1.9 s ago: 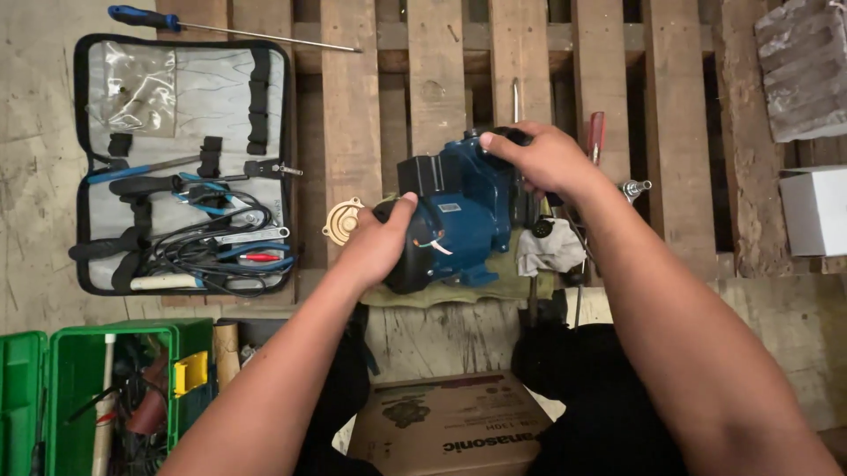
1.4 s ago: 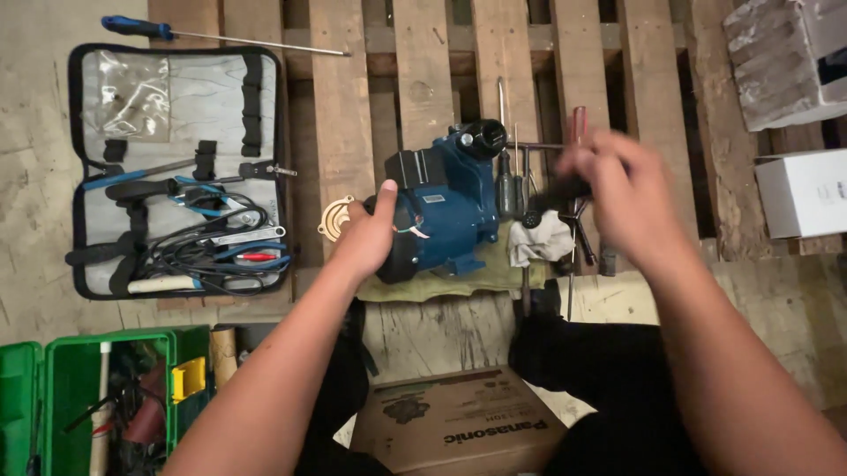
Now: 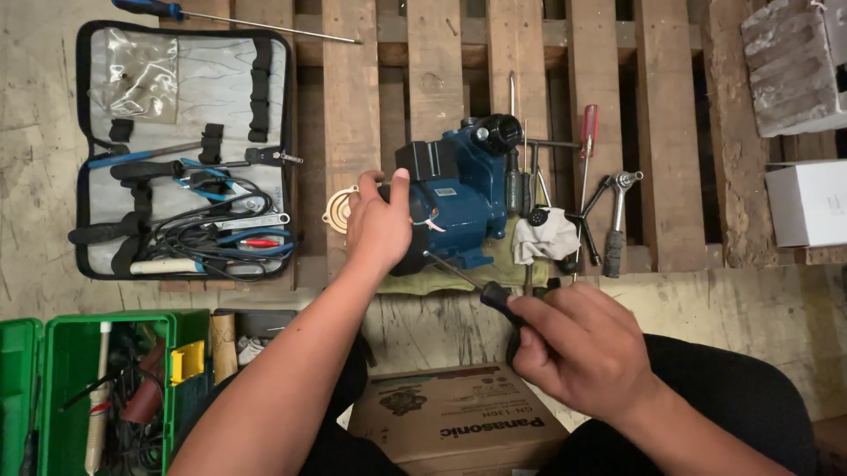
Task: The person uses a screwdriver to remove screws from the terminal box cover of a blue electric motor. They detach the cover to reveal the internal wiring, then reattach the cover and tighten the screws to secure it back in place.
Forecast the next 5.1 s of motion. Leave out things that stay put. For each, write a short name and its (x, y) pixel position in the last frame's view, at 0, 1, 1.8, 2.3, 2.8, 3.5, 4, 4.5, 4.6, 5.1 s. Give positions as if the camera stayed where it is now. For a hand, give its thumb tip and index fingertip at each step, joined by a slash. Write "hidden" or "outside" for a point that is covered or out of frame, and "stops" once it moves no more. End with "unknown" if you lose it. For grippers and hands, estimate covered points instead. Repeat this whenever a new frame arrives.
black-handled screwdriver: (500, 299) (500, 302) (509, 302) (511, 300) (507, 305) (508, 308) (502, 304) (499, 317) (507, 310) (709, 206)
left hand: (397, 170)/(382, 177) (391, 170)/(380, 178) (397, 169)/(392, 190) (395, 170)/(390, 189) (394, 170)/(387, 188) (395, 170)/(387, 189) (398, 170)/(387, 188) (397, 169)/(386, 187) (398, 169)/(388, 188) (414, 176)/(396, 188)
right hand: (525, 325)/(515, 303) (514, 360)/(498, 318) (522, 340)/(544, 301) (520, 334)/(558, 314) (516, 346)/(551, 325) (506, 356)/(540, 310) (500, 342)/(527, 316) (497, 352)/(536, 346) (501, 336)/(531, 337) (715, 213)/(715, 226)

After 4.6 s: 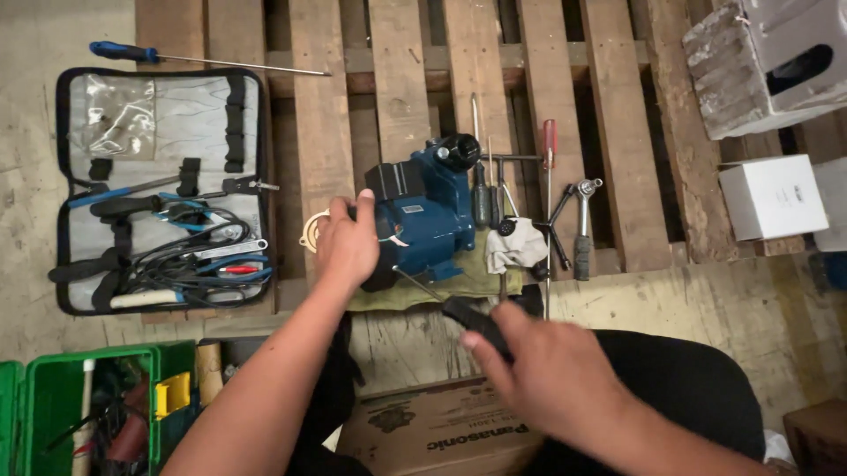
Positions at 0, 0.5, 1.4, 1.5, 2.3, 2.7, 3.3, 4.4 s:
blue electric pump motor: (418, 217) (420, 220) (420, 219) (419, 220) (425, 221) (439, 203) (443, 208) (439, 225)
black-handled screwdriver: (467, 316) (662, 206) (575, 216) (574, 215) (571, 225) stops
left hand: (361, 191)/(357, 209) (379, 196)/(366, 209) (381, 198)/(368, 210) (382, 196)/(369, 209) (401, 210)/(357, 213) (399, 237)/(374, 187) (426, 240)/(388, 192) (412, 266)/(392, 212)
right hand: (466, 342)/(496, 341) (669, 212)/(672, 224) (566, 235)/(590, 230) (564, 230)/(599, 224) (442, 196)/(464, 195) (456, 198)/(485, 180) (447, 206)/(472, 180) (484, 257)/(484, 224)

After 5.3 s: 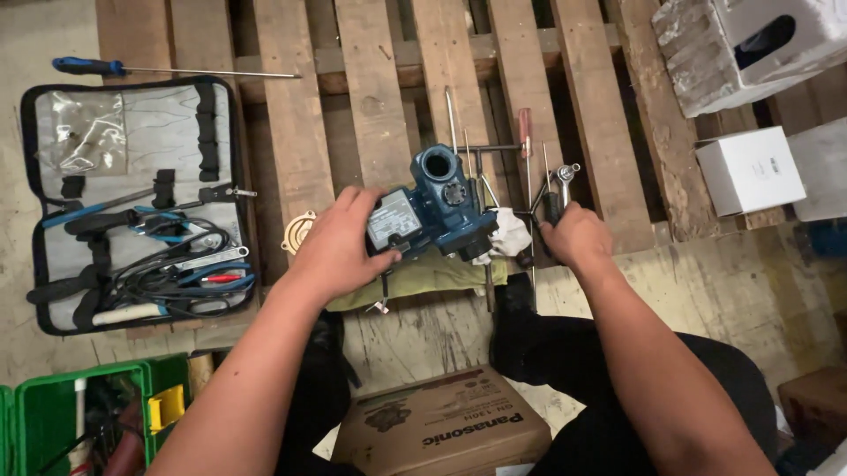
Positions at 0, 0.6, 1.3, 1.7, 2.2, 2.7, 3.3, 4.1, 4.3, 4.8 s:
black-handled screwdriver: (552, 208) (629, 176) (499, 206) (501, 160) (471, 149) stops
right hand: (545, 226)/(568, 223) (645, 155)/(658, 154) (512, 231)/(495, 210) (491, 184)/(485, 165) (450, 160)/(443, 150) (450, 164)/(447, 151) (441, 155)/(438, 144) (427, 170)/(429, 139) (426, 162)/(430, 140) (431, 157)/(437, 141)

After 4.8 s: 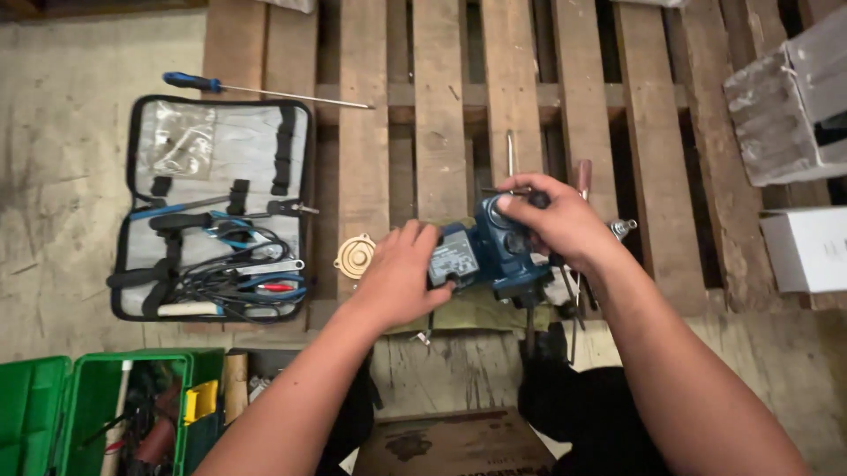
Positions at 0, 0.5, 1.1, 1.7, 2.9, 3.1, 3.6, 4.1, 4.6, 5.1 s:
blue electric pump motor: (476, 255) (475, 256) (473, 253) (461, 258) stops
black-handled screwdriver: (537, 202) (531, 201) (515, 200) (459, 231) (463, 227) (453, 234) (457, 231) (454, 232) (449, 235) (454, 227)
left hand: (450, 292)/(437, 246) (437, 300)/(428, 230) (445, 299)/(432, 233) (444, 297)/(437, 240) stops
right hand: (497, 203)/(502, 188) (495, 203)/(498, 188) (526, 196)/(550, 165) (429, 233)/(438, 208) (437, 222)/(451, 207) (425, 232)/(433, 219) (430, 227)/(441, 214) (425, 228)/(438, 217) (435, 234)/(424, 207) (442, 229)/(437, 198)

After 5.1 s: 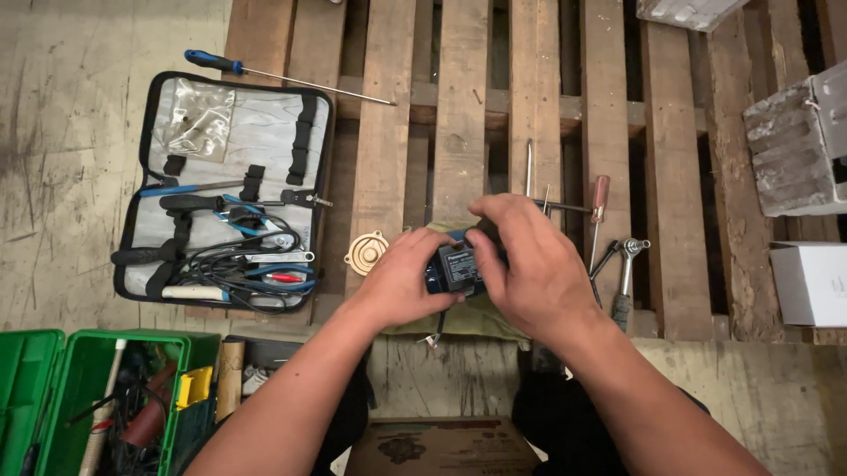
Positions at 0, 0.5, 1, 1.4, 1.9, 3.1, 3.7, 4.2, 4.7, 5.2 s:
black-handled screwdriver: (486, 234) (475, 240) (485, 236) (482, 240) (489, 231) (505, 290) (496, 296) (488, 287) (508, 293) (501, 285)
right hand: (473, 235)/(471, 203) (460, 241)/(459, 213) (465, 240)/(472, 215) (459, 243)/(472, 222) (478, 237)/(481, 210) (500, 305)/(507, 290) (493, 314)/(488, 291) (489, 299)/(498, 285) (487, 287)/(471, 298) (484, 284)/(465, 284)

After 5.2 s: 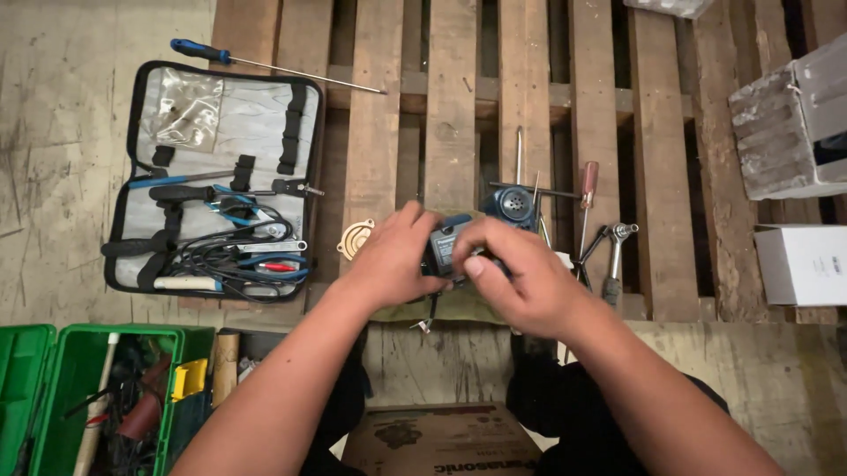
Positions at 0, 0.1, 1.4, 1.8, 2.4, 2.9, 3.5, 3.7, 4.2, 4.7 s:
black-handled screwdriver: (490, 262) (495, 257) (488, 257) (488, 267) (497, 259) (496, 270) (491, 283) (494, 273) (485, 270) (485, 271)
left hand: (445, 291)/(440, 223) (447, 287)/(441, 227) (444, 284)/(442, 226) (459, 281)/(468, 229) (465, 266)/(465, 264) (460, 272)/(466, 273) (465, 271)/(478, 267) (480, 278)/(470, 269) (480, 278)/(468, 262) (467, 281)/(459, 267)
right hand: (473, 261)/(455, 262) (477, 262)/(498, 245) (475, 258)/(506, 250) (468, 290)/(473, 266) (480, 263)/(489, 238) (483, 294)/(472, 250) (486, 295)/(452, 266) (474, 278)/(477, 250) (469, 280)/(473, 244) (466, 293)/(479, 247)

